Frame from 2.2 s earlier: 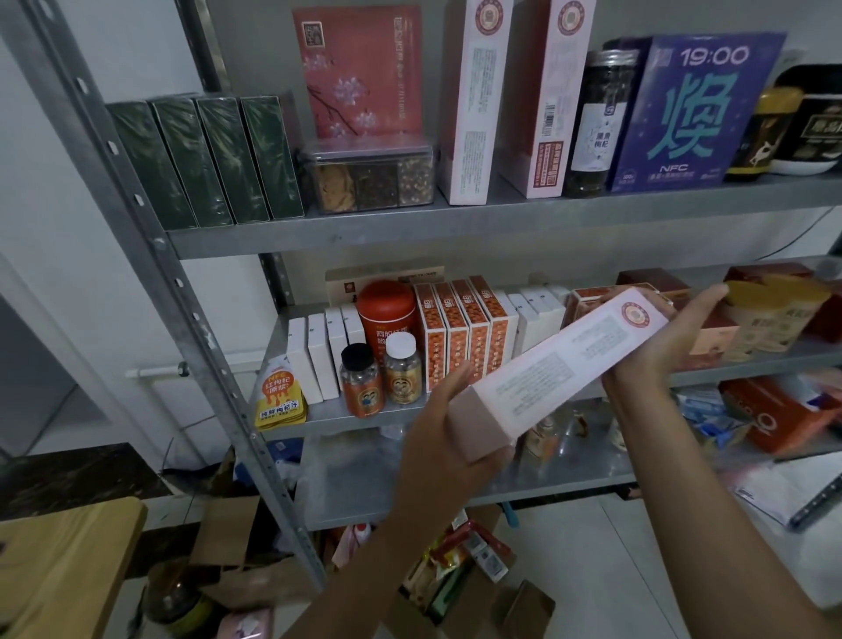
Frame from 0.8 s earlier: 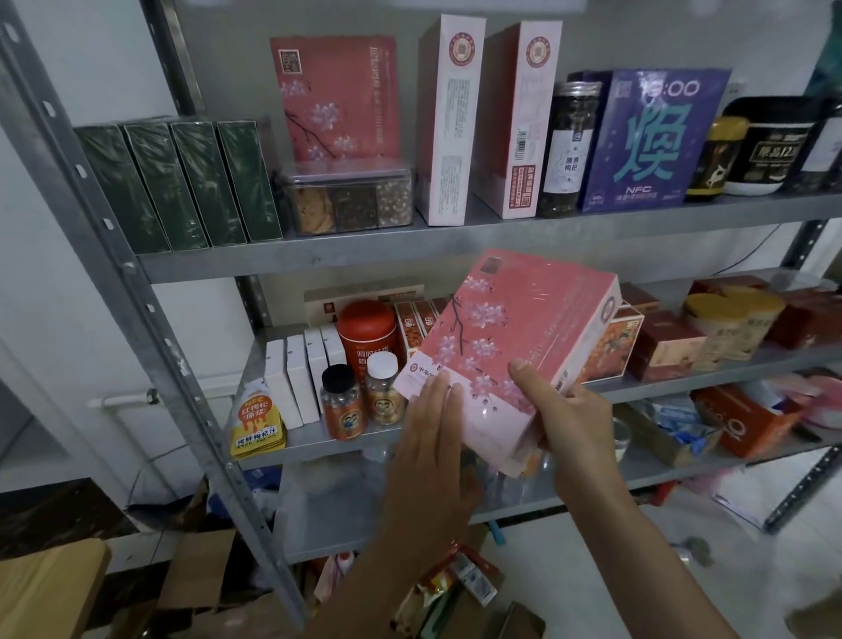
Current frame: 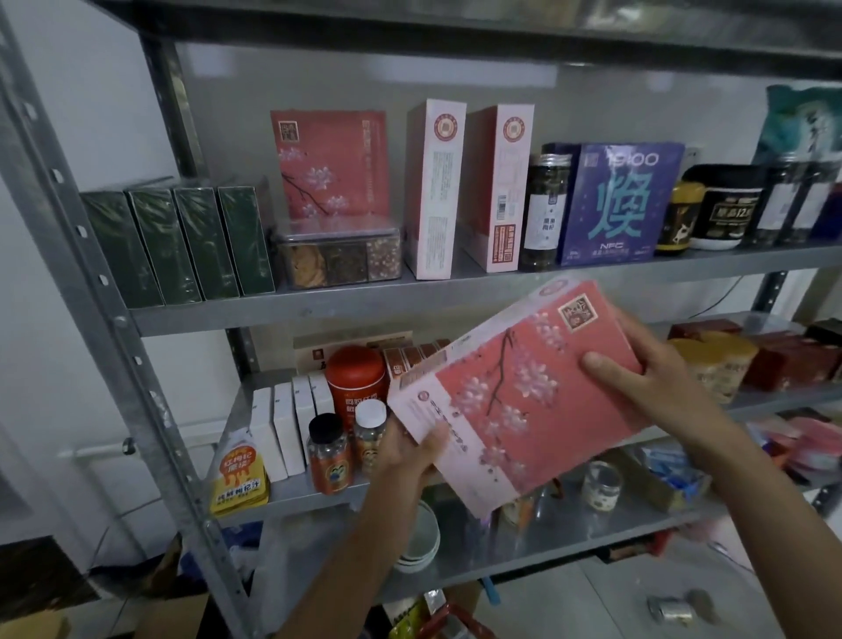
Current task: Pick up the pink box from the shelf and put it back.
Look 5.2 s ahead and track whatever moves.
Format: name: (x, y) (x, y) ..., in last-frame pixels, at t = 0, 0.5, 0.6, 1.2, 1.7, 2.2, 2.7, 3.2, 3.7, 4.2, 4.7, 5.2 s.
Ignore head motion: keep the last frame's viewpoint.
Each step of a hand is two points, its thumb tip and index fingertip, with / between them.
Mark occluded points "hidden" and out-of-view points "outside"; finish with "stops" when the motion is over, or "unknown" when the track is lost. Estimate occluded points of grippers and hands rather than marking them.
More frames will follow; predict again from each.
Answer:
pink blossom-print box: (524, 393) (554, 318) (585, 307) (559, 200) (502, 193) (474, 186) stops
pink blossom-print box with barcode: (499, 188) (499, 188) (499, 188) (499, 188) (499, 188) (499, 188) (499, 188) (535, 159) (604, 258) (533, 397) (515, 395) (523, 392)
left hand: (454, 423)/(445, 400) (436, 338)/(472, 344) (453, 325)/(491, 329) (384, 258)/(353, 226) (389, 257)/(351, 235) (383, 247)/(350, 229) (384, 247)/(350, 230) (383, 259)/(352, 232) (425, 274)/(390, 222) (472, 395)/(486, 397) (458, 396)/(468, 406) (464, 400)/(463, 397)
right hand: (575, 347)/(585, 292) (545, 368)/(678, 319) (566, 351)/(708, 325) (533, 256)/(654, 223) (493, 223)/(554, 189) (452, 185)/(489, 146) (512, 125)/(536, 94) (516, 174)/(576, 136) (636, 266)/(751, 229) (596, 325)/(610, 293) (543, 407)/(537, 394) (552, 403)/(547, 387)

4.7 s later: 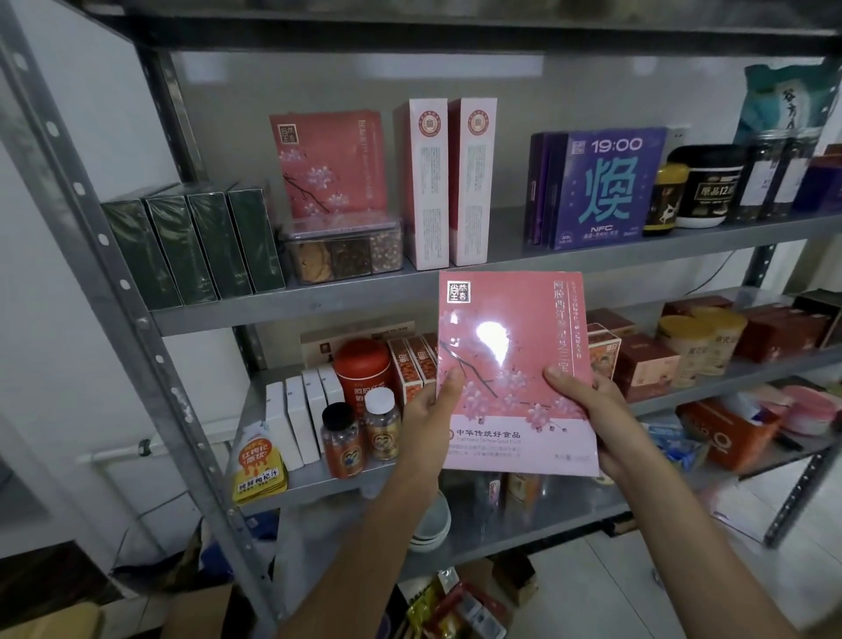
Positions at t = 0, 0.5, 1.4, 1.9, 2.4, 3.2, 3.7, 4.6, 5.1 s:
pink blossom-print box with barcode: (516, 372) (526, 367) (545, 340) (569, 291) (552, 289) (611, 262) (572, 247) (606, 167) (532, 172)
left hand: (463, 374)/(472, 383) (469, 378)/(467, 377) (525, 414)/(511, 338) (549, 380)/(522, 315) (506, 337)/(476, 315) (564, 357)/(546, 301) (546, 332)/(526, 298) (393, 235)/(367, 215) (391, 235)/(365, 225)
right hand: (542, 379)/(536, 369) (549, 375)/(545, 362) (564, 346)/(560, 342) (604, 289)/(548, 293) (585, 287)/(569, 288) (582, 275)/(623, 242) (569, 249)/(624, 210) (567, 244)/(680, 193) (502, 221)/(569, 173)

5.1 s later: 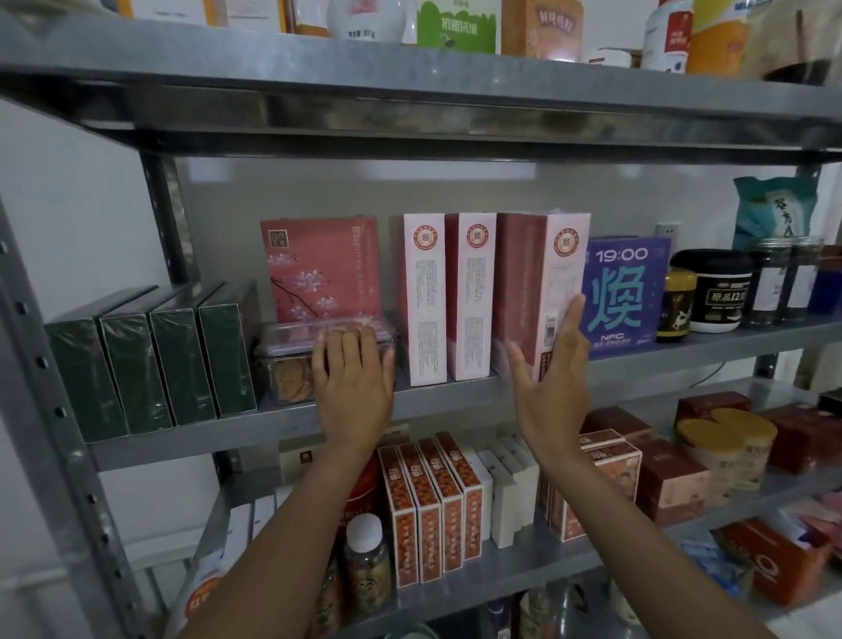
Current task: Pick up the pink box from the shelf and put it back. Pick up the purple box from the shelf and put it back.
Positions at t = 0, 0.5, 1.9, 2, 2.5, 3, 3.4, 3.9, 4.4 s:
pink blossom-print box with barcode: (542, 296) (518, 290) (540, 287) stops
blue-purple 19:00 box: (621, 296) (621, 296) (635, 297) (646, 295) (723, 304) (756, 371) (754, 436) (767, 447) (755, 456)
left hand: (383, 347)/(355, 333) (384, 348)/(358, 331) (580, 378)/(540, 332) (583, 377)/(545, 330) (629, 345)/(576, 308) (654, 344)/(625, 355) (643, 411)/(616, 430) (666, 449)/(623, 442) (694, 516)/(685, 450)
right hand: (508, 341)/(581, 294) (484, 340)/(522, 304) (647, 292)/(659, 228) (654, 279)/(663, 229) (699, 289)/(716, 264) (746, 324)/(735, 292) (760, 483)/(714, 451) (766, 488)/(745, 430) (762, 480)/(739, 443)

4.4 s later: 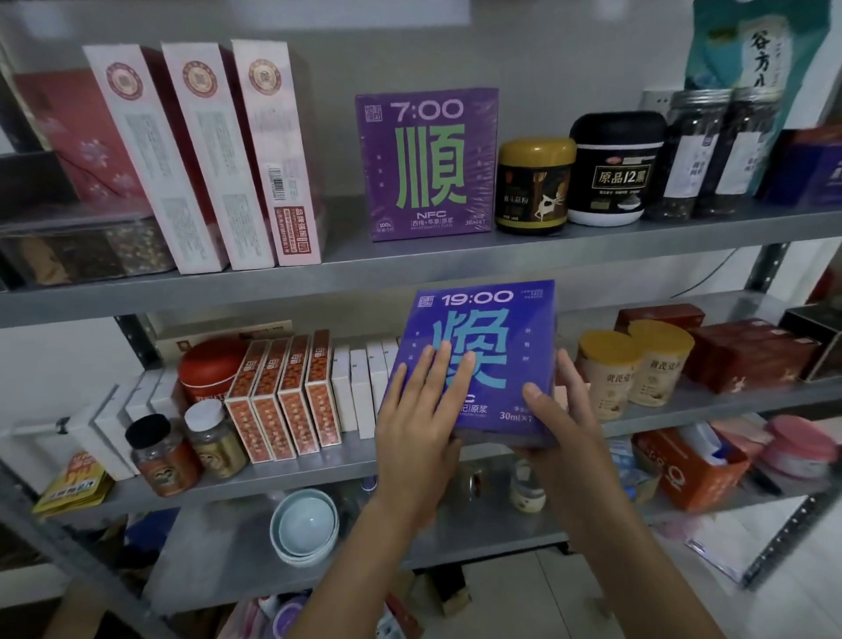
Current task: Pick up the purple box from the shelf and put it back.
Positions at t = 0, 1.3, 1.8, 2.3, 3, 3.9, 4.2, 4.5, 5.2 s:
blue-purple 19:00 box: (474, 362) (493, 404) (451, 372) (435, 339) (370, 265) (319, 242) (305, 228) (334, 214) (404, 175)
purple 7:00 box: (430, 163) (430, 163) (430, 163) (430, 163) (430, 163) (423, 175) (442, 182) (554, 230) (539, 320)
left hand: (475, 423)/(458, 355) (413, 376)/(454, 383) (514, 389)/(483, 345) (402, 337)/(419, 312) (324, 257)/(308, 236) (270, 237)/(240, 222) (266, 227)/(230, 208) (294, 218)/(258, 191) (361, 160)/(343, 146)
right hand: (507, 391)/(537, 351) (536, 422)/(522, 391) (462, 447)/(483, 361) (494, 328)/(494, 320) (486, 204)/(503, 171) (417, 111)/(454, 71) (445, 155)/(473, 127) (605, 186)/(615, 177) (581, 281)/(589, 261)

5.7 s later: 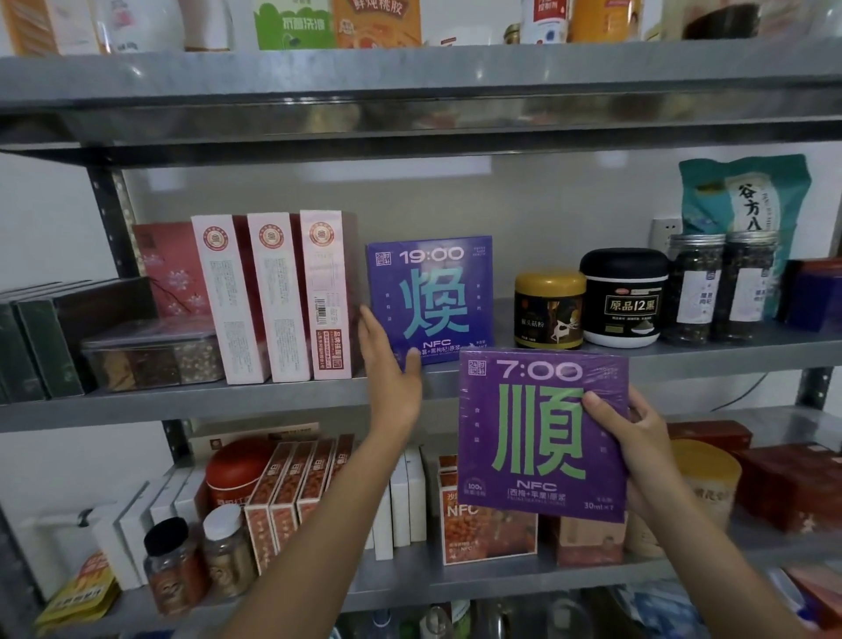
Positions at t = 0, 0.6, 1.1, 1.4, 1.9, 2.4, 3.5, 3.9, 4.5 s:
purple 7:00 box: (542, 433) (511, 464) (504, 508) (491, 513) (554, 531) (526, 514) (516, 501) (523, 509) (543, 477)
left hand: (416, 341)/(365, 303) (450, 442)/(449, 443) (531, 610)/(515, 502) (495, 582)/(487, 503) (532, 582)/(508, 499) (541, 567)/(492, 488) (517, 570)/(493, 492) (499, 572)/(477, 491) (518, 552)/(450, 461)
right hand: (581, 399)/(587, 382) (541, 475)/(544, 448) (538, 510)/(530, 500) (561, 483)/(530, 508) (663, 454)/(596, 468) (609, 446)/(545, 464) (537, 490)/(541, 485) (606, 471)/(556, 487) (651, 439)/(607, 449)

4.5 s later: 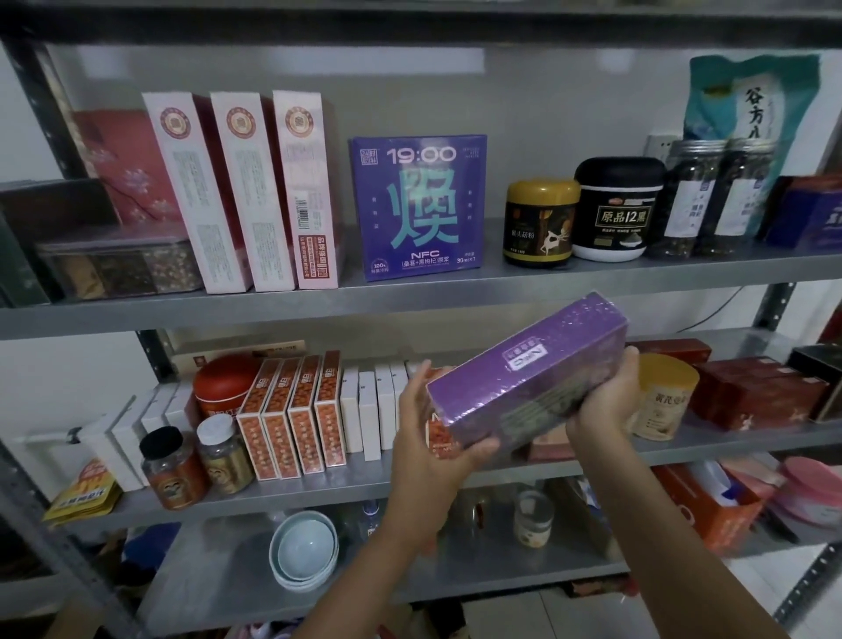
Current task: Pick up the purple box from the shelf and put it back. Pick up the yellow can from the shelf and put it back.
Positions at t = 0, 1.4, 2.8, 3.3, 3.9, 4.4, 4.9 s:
purple 7:00 box: (529, 375) (444, 202) (431, 207) stops
yellow can with black label: (541, 223) (541, 223) (552, 255) (524, 355) (535, 365) (538, 371) (535, 363)
left hand: (503, 439)/(441, 361) (425, 184)/(414, 120) (491, 314)/(488, 205) (532, 404)/(519, 286) (525, 426)/(510, 299) (532, 426)/(513, 309) (527, 425)/(510, 302)
right hand: (629, 345)/(587, 354) (464, 234)/(506, 188) (534, 282)/(584, 197) (537, 458)/(575, 290) (520, 433)/(556, 297) (540, 434)/(604, 279) (516, 419)/(567, 302)

